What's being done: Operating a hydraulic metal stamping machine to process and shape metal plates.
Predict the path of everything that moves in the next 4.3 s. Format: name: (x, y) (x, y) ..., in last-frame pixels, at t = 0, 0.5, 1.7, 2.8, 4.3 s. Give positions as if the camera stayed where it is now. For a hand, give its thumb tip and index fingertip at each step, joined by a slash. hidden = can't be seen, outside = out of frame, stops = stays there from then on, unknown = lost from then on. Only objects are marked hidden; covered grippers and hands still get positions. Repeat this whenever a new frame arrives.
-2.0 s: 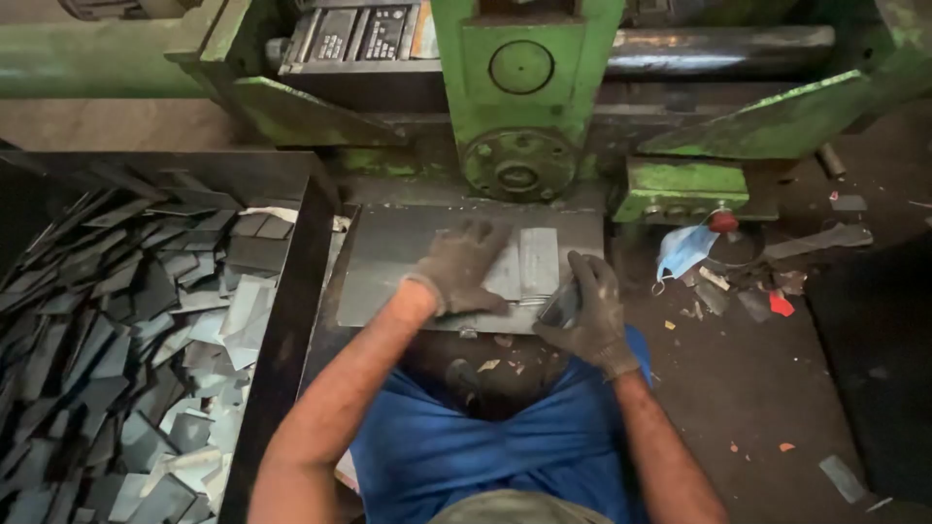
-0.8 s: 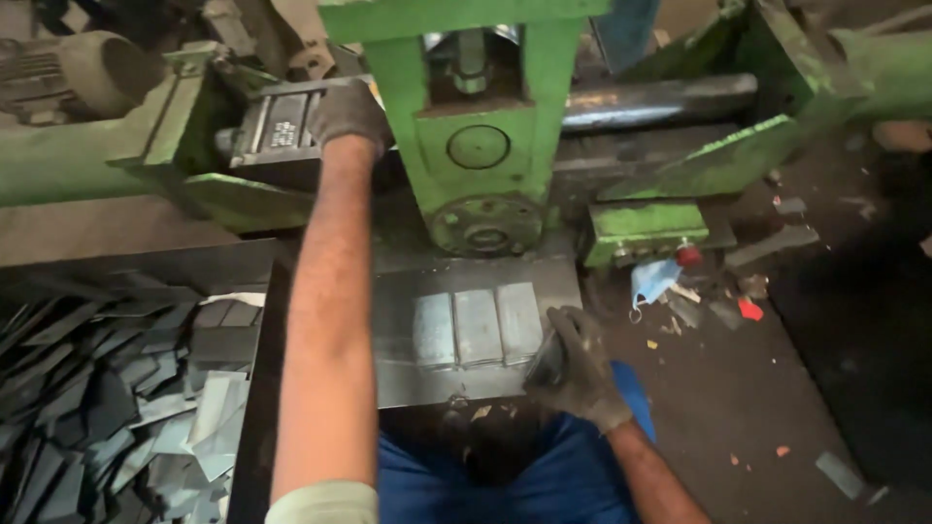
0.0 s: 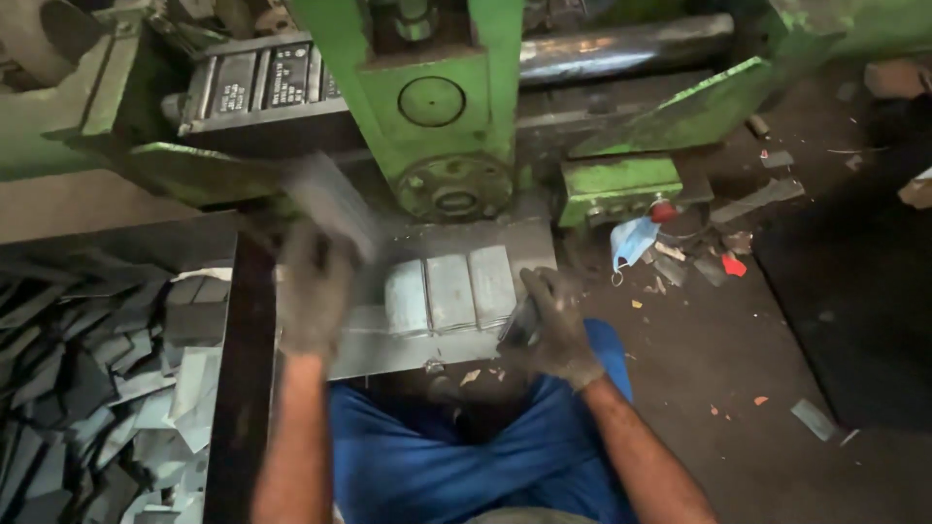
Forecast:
stamped metal plate: (335, 204) (492, 292) (501, 299) (496, 297) (399, 310)
small stack of metal blanks: (520, 323) (531, 322) (526, 324) (528, 322) (291, 315)
left hand: (344, 242)/(342, 236) (486, 298)/(475, 293) (486, 338)/(511, 251) (491, 340)/(499, 243) (325, 328)/(302, 308)
right hand: (506, 349)/(526, 275) (507, 348)/(541, 270) (507, 349)/(536, 271) (507, 346)/(540, 272) (304, 350)/(242, 253)

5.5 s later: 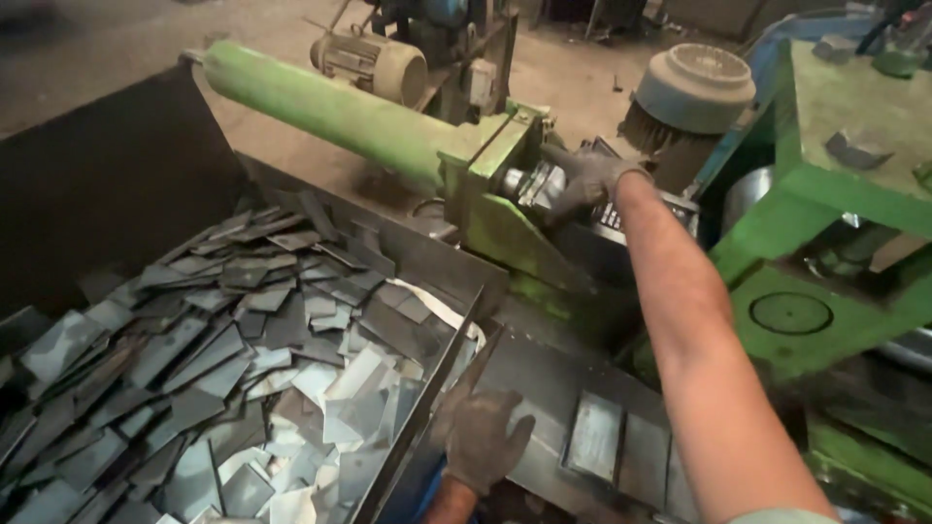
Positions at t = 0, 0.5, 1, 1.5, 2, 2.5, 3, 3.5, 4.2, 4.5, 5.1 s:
small stack of metal blanks: (553, 183) (570, 165) (571, 172) hidden hidden hidden hidden hidden hidden hidden hidden
rectangular metal plate: hidden hidden hidden hidden (612, 203) (612, 203) (591, 203) (606, 206) (632, 211) stops
rectangular metal plate: hidden hidden hidden hidden hidden (651, 217) (665, 223) (679, 230) stops
right hand: (550, 220)/(547, 143) (558, 209)/(569, 116) (556, 208)/(579, 126) (623, 217)/(589, 146) (639, 219)/(623, 158) (620, 196)/(616, 164) (592, 201)/(591, 180) (572, 189)/(576, 184) (559, 192)/(556, 169) (559, 209)/(558, 170) outside/(878, 506)

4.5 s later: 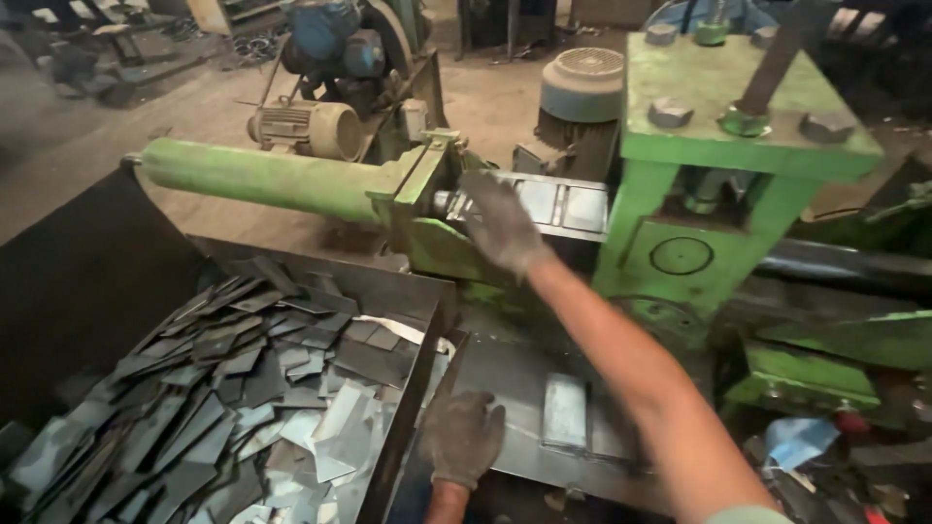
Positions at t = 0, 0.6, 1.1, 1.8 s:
left hand: (501, 409)/(491, 398) (493, 408)/(483, 401) (516, 410)/(507, 387) (564, 276)/(575, 227)
right hand: (473, 218)/(464, 185) (768, 435)/(808, 404) (764, 446)/(784, 425) (762, 420)/(813, 399)

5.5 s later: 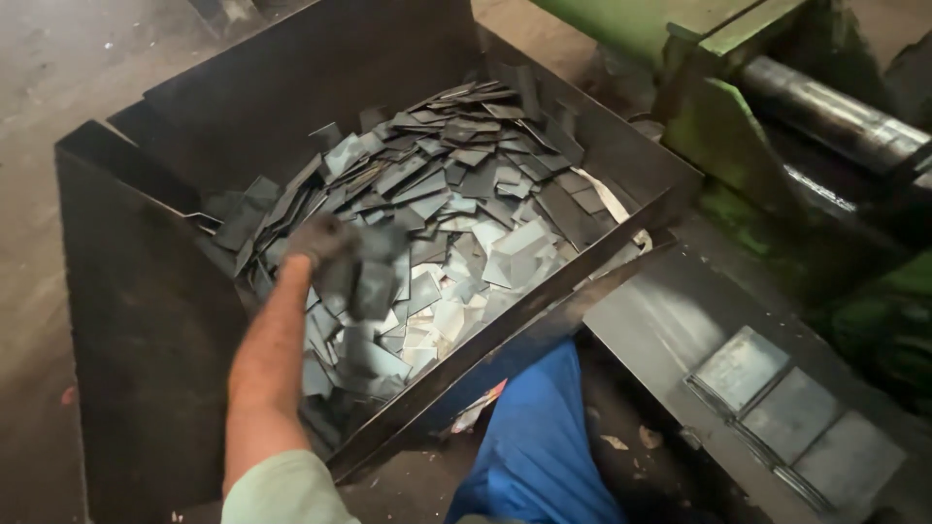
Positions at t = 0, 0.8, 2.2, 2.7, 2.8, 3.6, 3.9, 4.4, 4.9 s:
handful of grey metal blanks: (364, 262) (819, 317) (668, 516) (682, 477) (679, 446) (685, 497) (712, 355) (721, 310) (718, 304)
left hand: (360, 237)/(342, 226) (749, 267)/(736, 255) unknown
right hand: (830, 502)/(829, 480) (895, 467)/(904, 414) outside/(690, 514) (688, 471)/(713, 442) outside/(752, 438) (701, 515)/(763, 451) outside outside outside

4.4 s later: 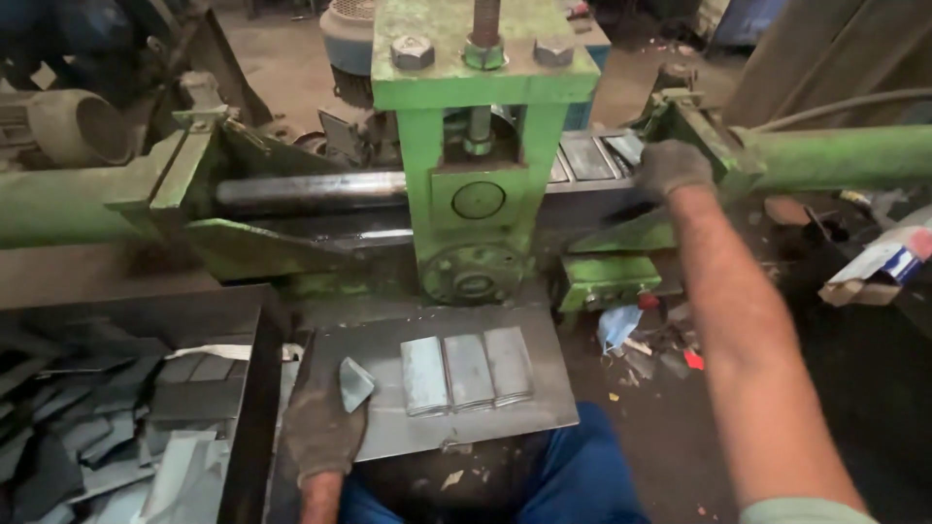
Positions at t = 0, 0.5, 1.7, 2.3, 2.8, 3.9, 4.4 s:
rectangular metal plate: (585, 159) (585, 159) (585, 159) (559, 160) (599, 149) (453, 378) (459, 374)
rectangular metal plate: (626, 148) (639, 139) (492, 370) (499, 366) stops
left hand: (369, 394)/(335, 360) (365, 391)/(334, 361) (360, 400)/(326, 375) (358, 400)/(328, 375) (355, 404)/(326, 380) (357, 402)/(327, 376) (357, 399)/(331, 374)
right hand: (641, 172)/(647, 167) (668, 145)/(671, 139) (504, 418)/(480, 324) (567, 152)/(583, 147) (623, 156)/(629, 136) (465, 424)/(436, 335) (532, 143)/(546, 129)

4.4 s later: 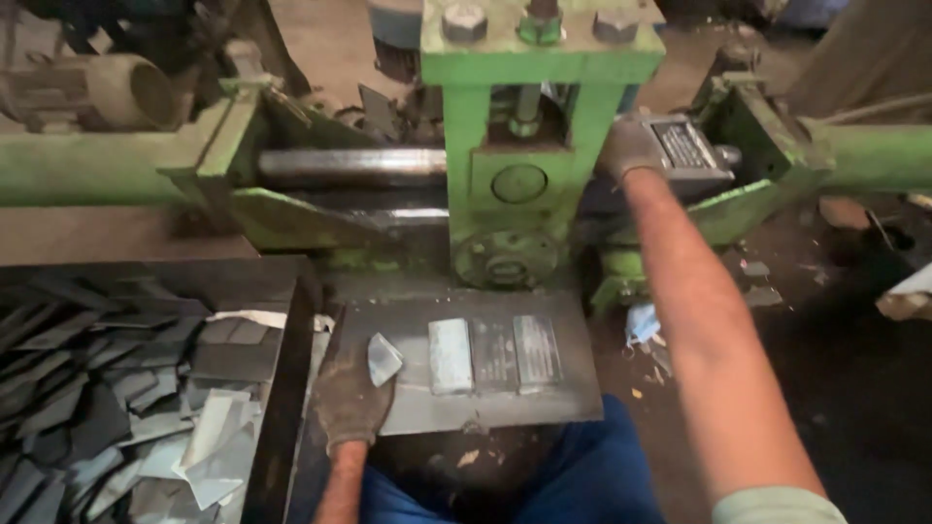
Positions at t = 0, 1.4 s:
rectangular metal plate: (612, 146) (441, 365)
left hand: (393, 367)/(369, 341) (406, 358)/(416, 345)
right hand: (592, 124)/(607, 111) (438, 409)/(441, 330)

